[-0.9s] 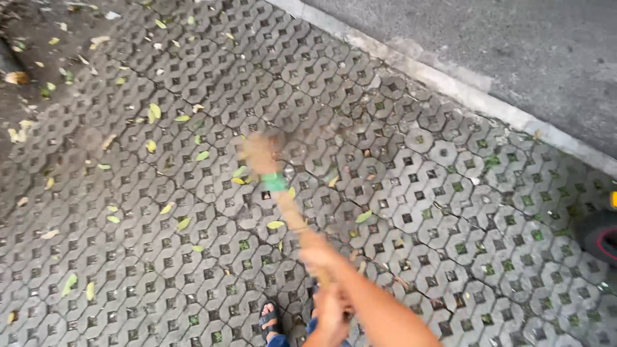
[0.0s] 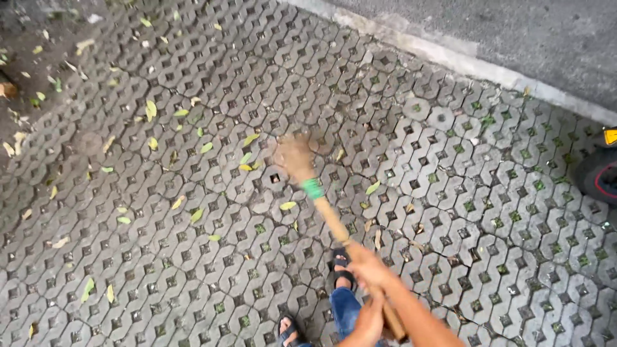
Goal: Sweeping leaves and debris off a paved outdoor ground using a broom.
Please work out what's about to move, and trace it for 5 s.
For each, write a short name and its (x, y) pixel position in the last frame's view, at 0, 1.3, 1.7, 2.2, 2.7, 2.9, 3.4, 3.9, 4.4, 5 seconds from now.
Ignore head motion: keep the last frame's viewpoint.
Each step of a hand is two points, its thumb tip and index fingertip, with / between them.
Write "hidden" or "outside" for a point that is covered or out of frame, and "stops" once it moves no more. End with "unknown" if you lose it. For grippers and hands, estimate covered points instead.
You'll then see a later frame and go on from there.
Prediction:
stick broom with wooden handle and green band: (328, 214) (365, 191) (371, 193) (392, 213) (242, 273) (317, 197) (317, 193) (135, 213) (210, 192) (276, 218)
right hand: (350, 268)/(349, 245) (393, 243)/(385, 219) (390, 231)/(385, 216) (390, 262)/(390, 242) (304, 308)/(289, 288) (336, 252)/(334, 241) (299, 231)/(304, 225) (178, 258)/(176, 239) (225, 229)/(224, 221) (243, 282)/(253, 272)

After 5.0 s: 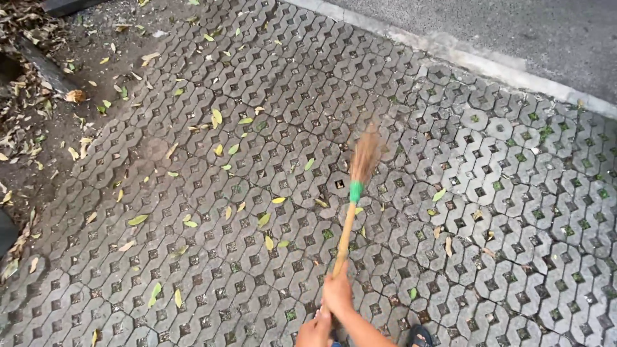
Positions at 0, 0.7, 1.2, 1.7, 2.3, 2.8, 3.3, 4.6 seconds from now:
stick broom with wooden handle and green band: (350, 215) (306, 190) (453, 264) (419, 244) (449, 266) (500, 217) (432, 271) (439, 249)
left hand: (317, 312)/(323, 316) (318, 263)/(320, 268) (401, 252)/(392, 253) (430, 277)/(438, 284) (475, 312)/(479, 311) (511, 275)/(516, 276) (471, 293)/(473, 293) unknown
right hand: (325, 277)/(332, 268) (341, 258)/(337, 244) (450, 308)/(449, 297) outside/(469, 301) (488, 334)/(483, 315) (535, 305)/(527, 274) (498, 307)/(480, 293) (490, 300)/(478, 293)

